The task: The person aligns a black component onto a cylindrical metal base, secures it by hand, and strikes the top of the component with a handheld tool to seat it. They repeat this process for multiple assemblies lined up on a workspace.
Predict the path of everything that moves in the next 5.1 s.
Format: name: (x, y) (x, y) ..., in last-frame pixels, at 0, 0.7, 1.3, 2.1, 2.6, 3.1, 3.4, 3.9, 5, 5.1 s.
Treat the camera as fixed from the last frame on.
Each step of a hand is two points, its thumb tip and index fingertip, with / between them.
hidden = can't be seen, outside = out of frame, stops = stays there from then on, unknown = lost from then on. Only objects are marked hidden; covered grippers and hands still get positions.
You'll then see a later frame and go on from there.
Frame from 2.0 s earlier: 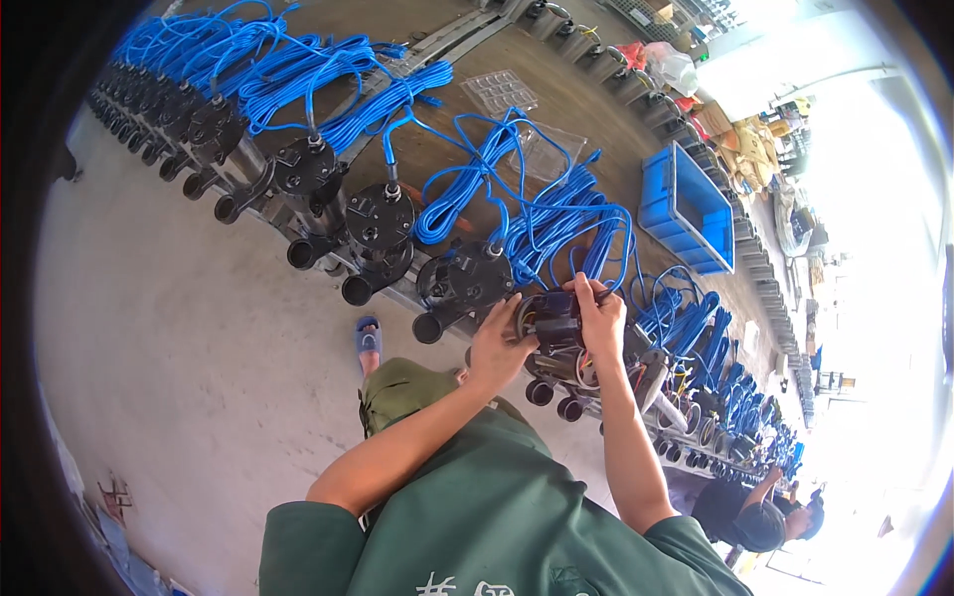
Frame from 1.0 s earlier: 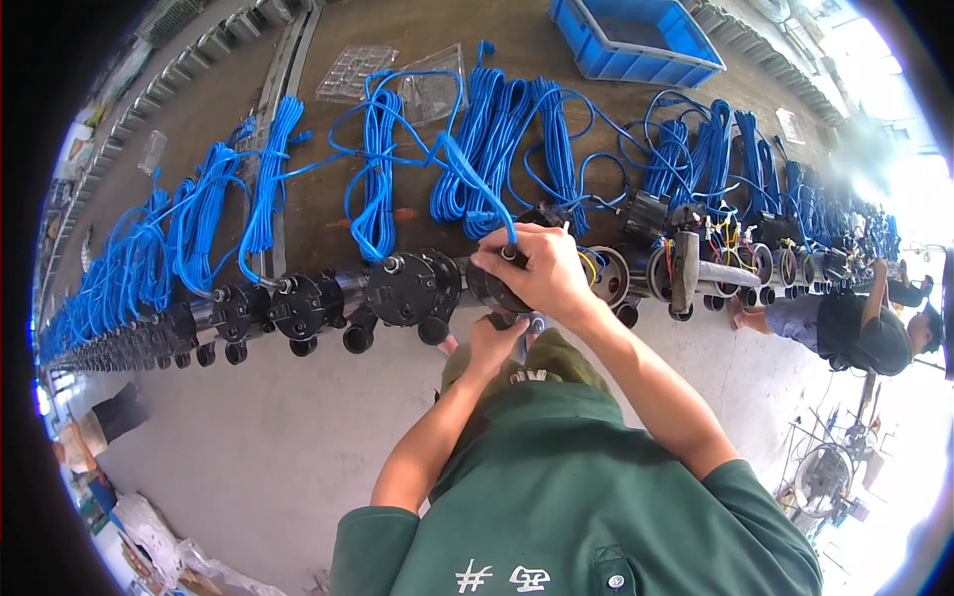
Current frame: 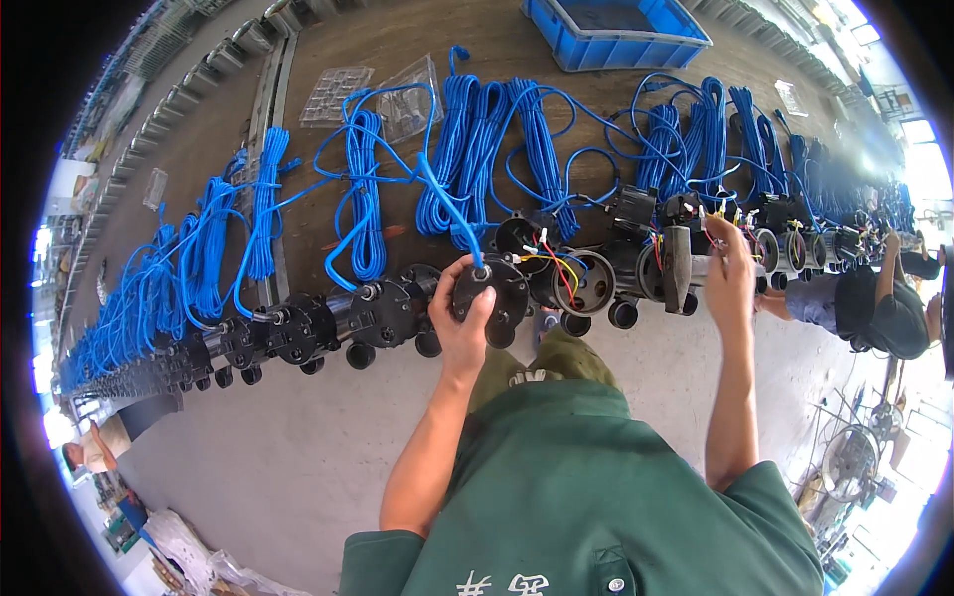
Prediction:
steel hammer: (678, 268) (684, 293) (551, 294) (589, 282) (505, 289) (531, 286) (492, 309) (546, 282) (660, 290) (638, 298)
black pump cap with blue cable: (489, 297) (489, 300) (488, 296) (509, 288) (501, 282) (498, 285) (499, 281) (488, 286) (494, 312) (494, 310)
left hand: (487, 290)/(478, 259) (488, 295)/(479, 259) (496, 295)/(482, 262) (532, 313)/(479, 254) (527, 311)/(476, 251) (520, 314)/(472, 261) (525, 322)/(476, 256) (513, 308)/(470, 257) (512, 335)/(504, 324) (512, 334)/(505, 323)
right hand: (719, 252)/(713, 217) (675, 322)/(686, 310) (579, 346)/(594, 334) (591, 327)/(607, 320) (537, 335)/(558, 330) (562, 341)/(583, 338) (520, 345)/(547, 334) (574, 335)/(597, 339) (612, 334)/(611, 366) (598, 338)/(600, 368)

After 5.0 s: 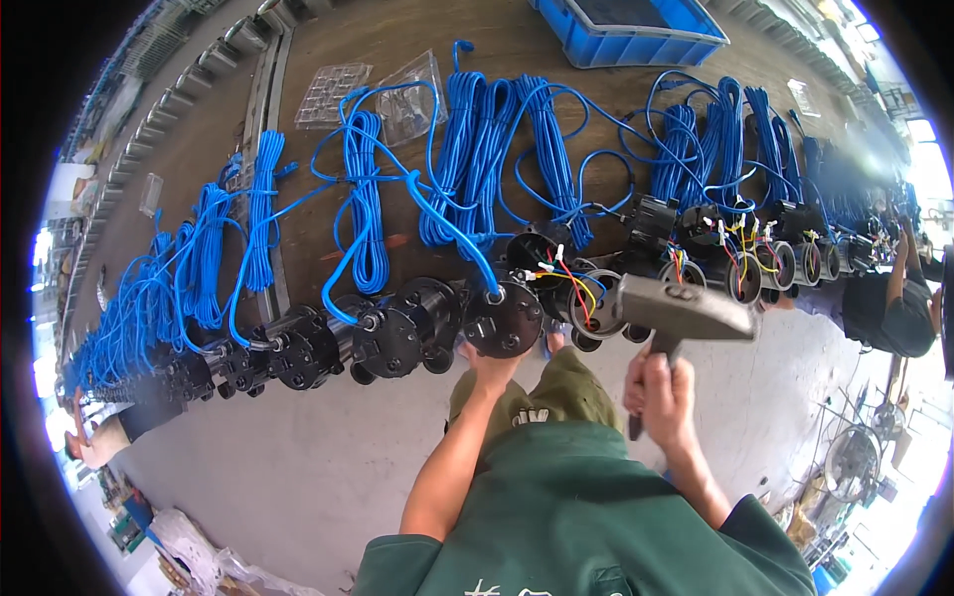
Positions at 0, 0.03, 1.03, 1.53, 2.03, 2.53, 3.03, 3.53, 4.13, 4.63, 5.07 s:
steel hammer: (680, 313) (656, 320) (689, 372) (688, 394) (635, 364) (689, 390) (625, 361) (608, 373) (557, 420) (554, 426) (582, 399)
black pump cap with blue cable: (501, 319) (502, 317) (500, 320) (519, 306) (530, 304) (513, 306) (500, 313) stops
left hand: (520, 342)/(512, 332) (520, 341)/(512, 330) (515, 353)/(495, 333) (537, 344)/(531, 345) (544, 340)/(534, 344) (538, 342)/(529, 337) (537, 344)/(526, 321) (522, 342)/(512, 325) (526, 340)/(511, 324) (529, 342)/(514, 321) (526, 348)/(510, 329)
right hand: (629, 357)/(625, 389) (613, 360)/(614, 389) (644, 409)/(642, 402) (568, 429)/(592, 409) (572, 413)/(576, 428) (607, 426)/(615, 431) (611, 386)/(624, 392) (596, 401)/(614, 408) (580, 414)/(591, 406) (573, 402)/(598, 406) (591, 405)/(604, 400)

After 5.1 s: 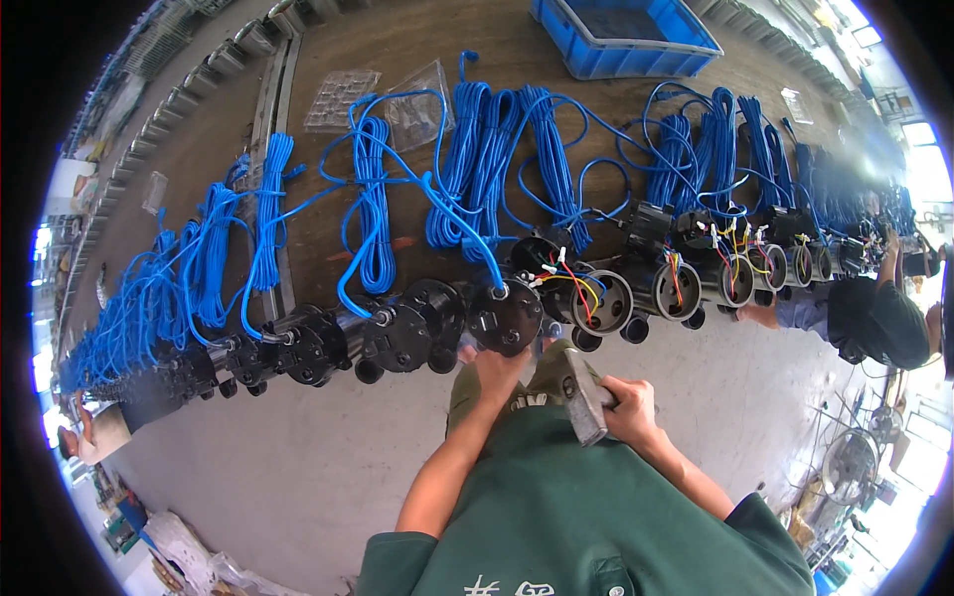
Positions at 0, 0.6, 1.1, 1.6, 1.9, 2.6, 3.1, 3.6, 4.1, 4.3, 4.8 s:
steel hammer: (584, 396) (735, 296) (735, 265) (749, 261) stops
black pump cap with blue cable: (535, 255) (535, 255) (530, 250) (554, 223) (587, 208) (639, 233) (636, 252) (651, 256) (633, 277) (634, 277) (643, 276)
left hand: (529, 349)/(514, 330) (612, 296)/(593, 293) (539, 265)/(531, 227) (537, 206)/(542, 189) (549, 210)/(546, 182) (628, 307)/(624, 267) (613, 302)/(592, 267) (625, 321)/(614, 276) (625, 307)/(600, 292) (610, 294)/(594, 284) (629, 294)/(591, 254)
right hand: (593, 401)/(606, 396) (744, 315)/(763, 314) (756, 275)/(768, 243) (575, 194)/(574, 184) (693, 143)/(718, 151) (619, 168)/(599, 197) (615, 197)/(617, 219) (628, 199)/(633, 224) (626, 205)/(616, 221) (629, 207)/(618, 223) (640, 204)/(630, 220)

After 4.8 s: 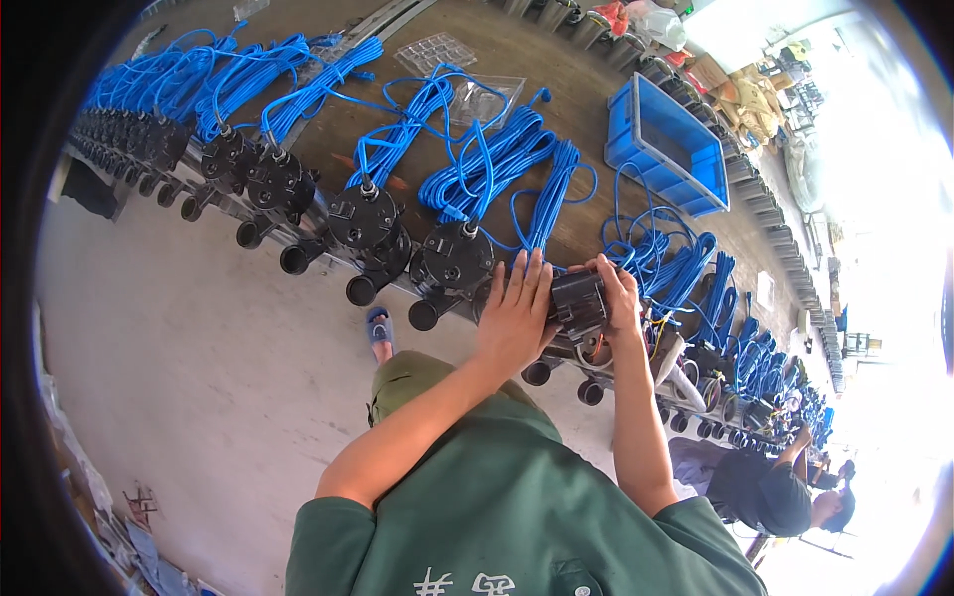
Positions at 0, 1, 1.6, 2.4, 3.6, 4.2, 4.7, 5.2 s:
steel hammer: (668, 362) (668, 362) (668, 362) (654, 368) (632, 361) (591, 340) (562, 304) (601, 322)
black pump cap with blue cable: (578, 302) (549, 308) (535, 300) (528, 313) (529, 311) (538, 313) (535, 308) (528, 307)
left hand: (552, 327)/(542, 271) (522, 341)/(507, 285) (543, 304)/(536, 270) (529, 309)/(524, 279) (531, 315)/(537, 280) (547, 356)/(541, 275) (541, 348)/(538, 276) (534, 338)/(534, 273)
right hand: (602, 257)/(586, 268) (578, 264)/(565, 270) (560, 276)/(552, 272) (673, 394)/(688, 386) (614, 390)/(610, 396) (599, 376)/(606, 377) (565, 355)/(581, 359) (596, 369)/(591, 377)

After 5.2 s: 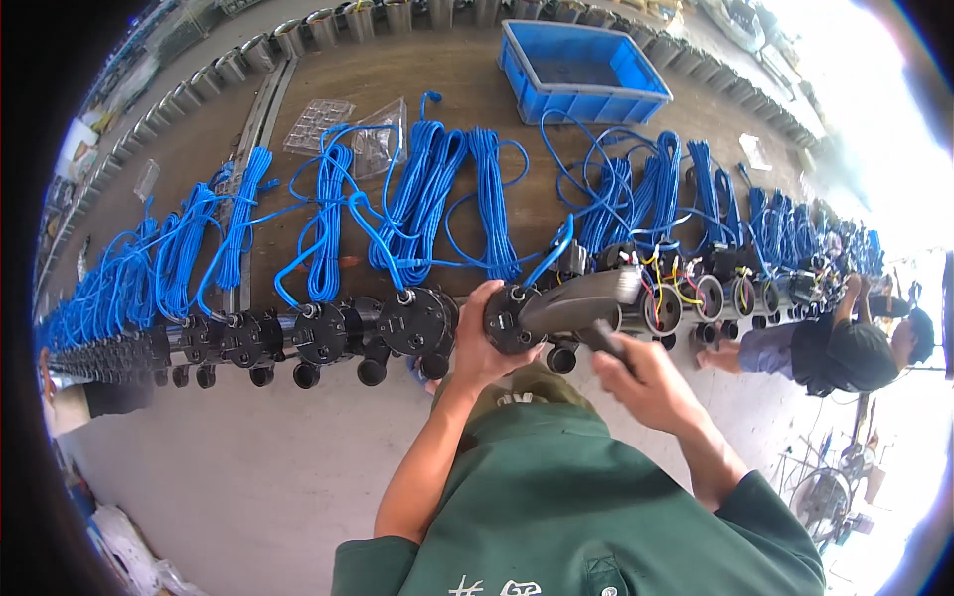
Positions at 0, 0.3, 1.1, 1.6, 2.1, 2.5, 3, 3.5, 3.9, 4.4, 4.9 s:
steel hammer: (581, 304) (597, 298) (667, 320) (609, 335) (611, 368) (597, 370) (631, 388) (581, 405) (542, 424) (554, 417) (637, 378)
black pump cap with blue cable: (513, 317) (511, 318) (491, 340) (495, 338) (495, 329) (493, 332) (495, 330) (497, 336) (494, 327) (497, 332) (506, 326)
left hand: (534, 341)/(500, 285) (528, 344)/(485, 280) (509, 364)/(503, 359) (507, 362)/(501, 356) (520, 374)/(502, 345) (514, 377)/(501, 346) (502, 386)/(486, 370) (509, 359)/(500, 341) (516, 364)/(506, 342) (521, 377)/(503, 351) (516, 375)/(505, 360)
right hand: (590, 360)/(594, 363) (600, 351)/(608, 366) (640, 355)/(630, 388) (602, 375)/(603, 403) (599, 409)/(609, 419) (587, 413)/(598, 421) (623, 420)/(629, 409) (581, 425)/(600, 421) (571, 419)/(579, 405) (576, 425)/(588, 414) (598, 422)/(611, 399)

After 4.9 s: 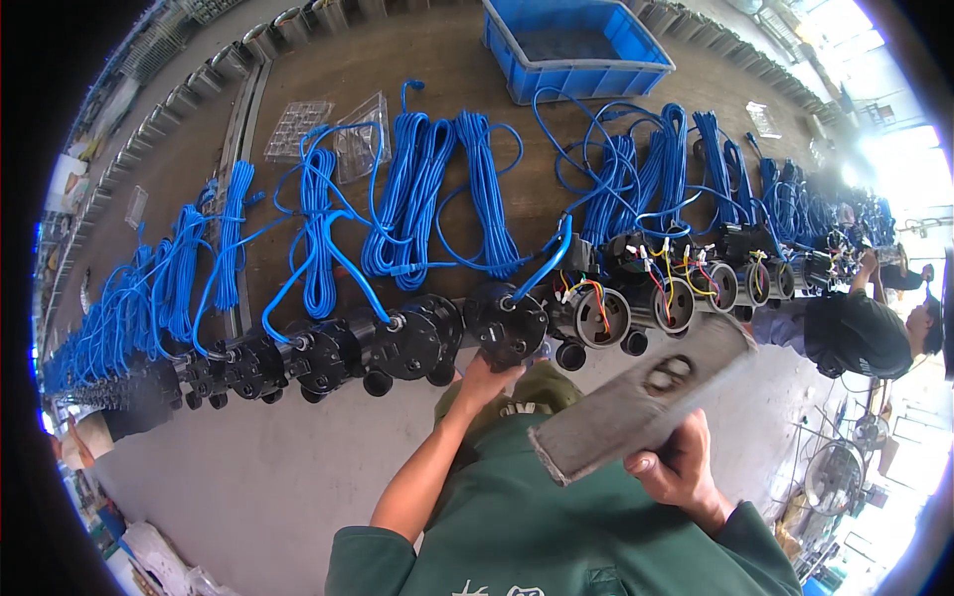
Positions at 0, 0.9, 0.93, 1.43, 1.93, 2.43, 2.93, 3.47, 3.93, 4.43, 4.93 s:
steel hammer: (644, 399) (707, 322) (708, 318) (717, 284) (736, 283) (736, 283) (736, 283) (736, 283) (736, 283) (736, 283) (712, 285)
black pump cap with blue cable: (510, 325) (482, 326) (483, 323) (508, 320) stops
black pump cap with blue cable: (577, 255) (577, 255) (577, 255) (559, 259) (614, 238) (644, 255) (645, 284) (628, 294) (610, 312) (602, 308) (600, 317)
left hand: (524, 372)/(512, 356) (521, 362)/(501, 342) (520, 364)/(500, 347) (569, 258)/(553, 239) (589, 242)/(588, 214) (649, 299)/(613, 263) (614, 309)/(609, 293) (603, 316)/(576, 283) (601, 335)/(560, 290) (606, 311)/(579, 275) (595, 316)/(584, 285)
right hand: (603, 446)/(618, 418) (705, 353)/(717, 357) (712, 346)/(727, 351) (740, 300)/(747, 279) (691, 226)/(664, 233) (644, 212)/(622, 217) (641, 232)/(631, 235) (635, 236)/(624, 237) (629, 258)/(622, 258) (613, 297)/(604, 272) (740, 299)/(745, 278)

